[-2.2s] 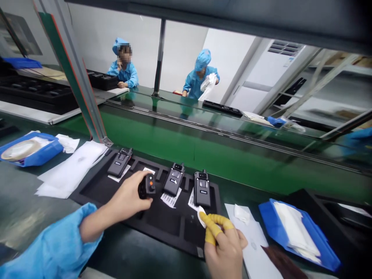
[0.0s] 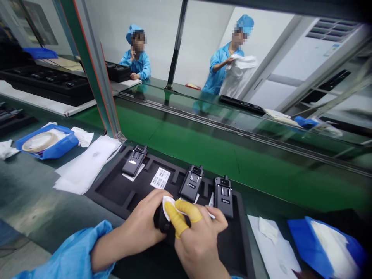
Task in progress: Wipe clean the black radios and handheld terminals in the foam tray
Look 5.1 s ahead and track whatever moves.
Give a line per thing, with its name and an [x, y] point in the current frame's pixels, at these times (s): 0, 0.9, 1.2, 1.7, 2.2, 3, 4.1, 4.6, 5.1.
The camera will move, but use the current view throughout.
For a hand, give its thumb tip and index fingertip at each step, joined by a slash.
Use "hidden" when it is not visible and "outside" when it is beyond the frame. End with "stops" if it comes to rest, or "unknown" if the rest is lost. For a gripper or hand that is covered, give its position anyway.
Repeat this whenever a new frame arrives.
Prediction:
black handheld radio: [162, 216] [163, 215] [161, 191] [162, 171] stops
black handheld radio: [134, 161] [134, 161] [134, 161] [134, 161] [137, 152] [120, 193] [121, 191] [121, 191] [121, 194]
small white wipe: [167, 205] [192, 227] [197, 229] [197, 228] [197, 228] [132, 184] [132, 183] [131, 181] [130, 187]
left hand: [159, 225]/[173, 203] [157, 226]/[172, 201] [164, 202]/[165, 179] [166, 162]/[161, 153] [140, 159]/[135, 149] [125, 202]/[136, 183] [130, 199]/[136, 181] [129, 199]/[136, 181] [127, 203]/[137, 179]
right hand: [190, 217]/[171, 209] [202, 244]/[195, 242] [208, 244]/[201, 241] [207, 245]/[200, 242] [208, 244]/[199, 239] [147, 195]/[131, 186] [139, 197]/[133, 196] [144, 193]/[133, 190] [148, 195]/[132, 197]

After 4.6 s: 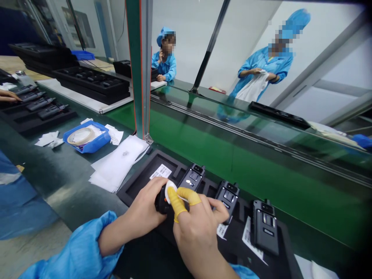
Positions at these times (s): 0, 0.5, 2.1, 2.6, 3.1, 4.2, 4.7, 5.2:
black handheld radio: [163, 200] [163, 203] [161, 185] [168, 159] hidden [165, 158] stops
small white wipe: [170, 189] [167, 195] hidden outside hidden [289, 206] [275, 202] [272, 194]
left hand: [163, 207]/[173, 189] [162, 210]/[174, 187] [167, 194]/[167, 169] [187, 153]/[169, 147] [256, 225]/[266, 220] [257, 265]/[269, 250] [257, 265]/[276, 252] [256, 264]/[274, 252]
right hand: [186, 206]/[172, 199] [188, 208]/[170, 207] unknown

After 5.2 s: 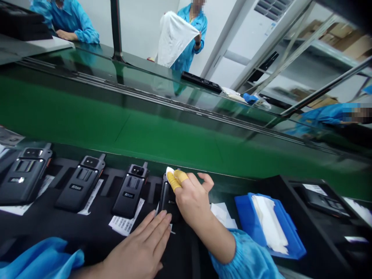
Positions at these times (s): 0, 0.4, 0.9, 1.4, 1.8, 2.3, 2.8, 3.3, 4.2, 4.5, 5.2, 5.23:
small white wipe: [170, 172] [181, 175] [176, 177] [178, 172] [178, 173] [185, 174] [189, 178] [181, 174] [171, 179] [179, 179] [188, 186] [185, 191]
right hand: [180, 184]/[172, 187] [192, 190]/[183, 197] [188, 187]/[179, 187] [190, 181]/[183, 185] [189, 184]/[181, 188] [195, 184]/[188, 189] [201, 185]/[193, 190] [193, 186]/[186, 194] [182, 185]/[175, 188] [191, 187]/[183, 189] [201, 198]/[190, 195] [198, 202]/[187, 199]

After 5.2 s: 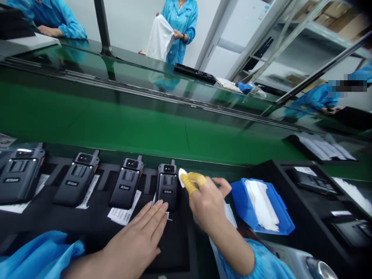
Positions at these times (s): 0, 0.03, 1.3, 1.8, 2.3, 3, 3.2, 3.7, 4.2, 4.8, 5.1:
small white wipe: [182, 176] [179, 181] [231, 204] [325, 262] [194, 188] [125, 168] [132, 167] [137, 165] [133, 163] [122, 168] [128, 169]
right hand: [194, 186]/[184, 185] [191, 190]/[181, 188] [246, 227]/[238, 236] outside [213, 208]/[206, 214] [135, 176]/[132, 181] [140, 176]/[133, 178] [146, 176]/[141, 182] [144, 173]/[136, 174] [132, 172]/[128, 179] [139, 173]/[133, 179]

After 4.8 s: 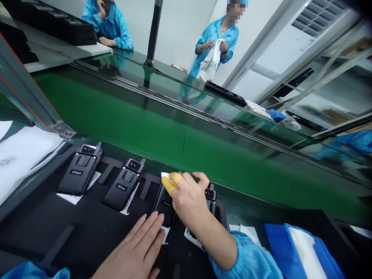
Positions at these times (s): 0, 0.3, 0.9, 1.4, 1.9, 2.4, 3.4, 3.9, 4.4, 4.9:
small white wipe: [165, 177] [170, 180] [188, 179] [178, 175] [191, 190] [172, 204] [202, 218] [172, 203] [124, 170] [126, 164]
left hand: [147, 261]/[165, 232] [145, 260]/[166, 234] [146, 259]/[167, 234] [147, 257]/[167, 235] [149, 261]/[167, 237] [152, 261]/[166, 236] outside/[152, 273] outside [110, 278]/[121, 227] [102, 262]/[119, 225]
right hand: [176, 184]/[169, 190] [181, 187]/[173, 191] [201, 189]/[190, 189] [190, 186]/[181, 190] [201, 205]/[191, 209] [182, 222]/[174, 228] [218, 245]/[205, 243] [189, 226]/[179, 226] [131, 178]/[127, 179] [133, 173]/[128, 172]

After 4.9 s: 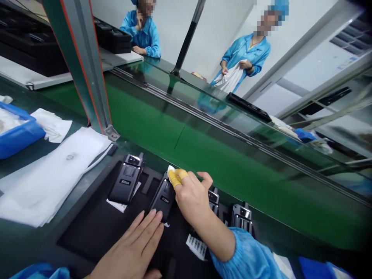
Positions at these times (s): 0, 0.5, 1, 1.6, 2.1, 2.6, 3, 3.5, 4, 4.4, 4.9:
small white wipe: [171, 170] [186, 177] [180, 180] [172, 171] [180, 179] [195, 188] [173, 185] [182, 191] [176, 190] [174, 182] [184, 184]
right hand: [180, 180]/[172, 178] [195, 187]/[186, 186] [191, 190]/[184, 194] [181, 180]/[172, 176] [195, 192]/[182, 185] [208, 204]/[203, 207] [184, 195]/[176, 199] [190, 191]/[178, 182] [177, 194]/[171, 186] [181, 190]/[175, 196] [192, 191]/[187, 198]

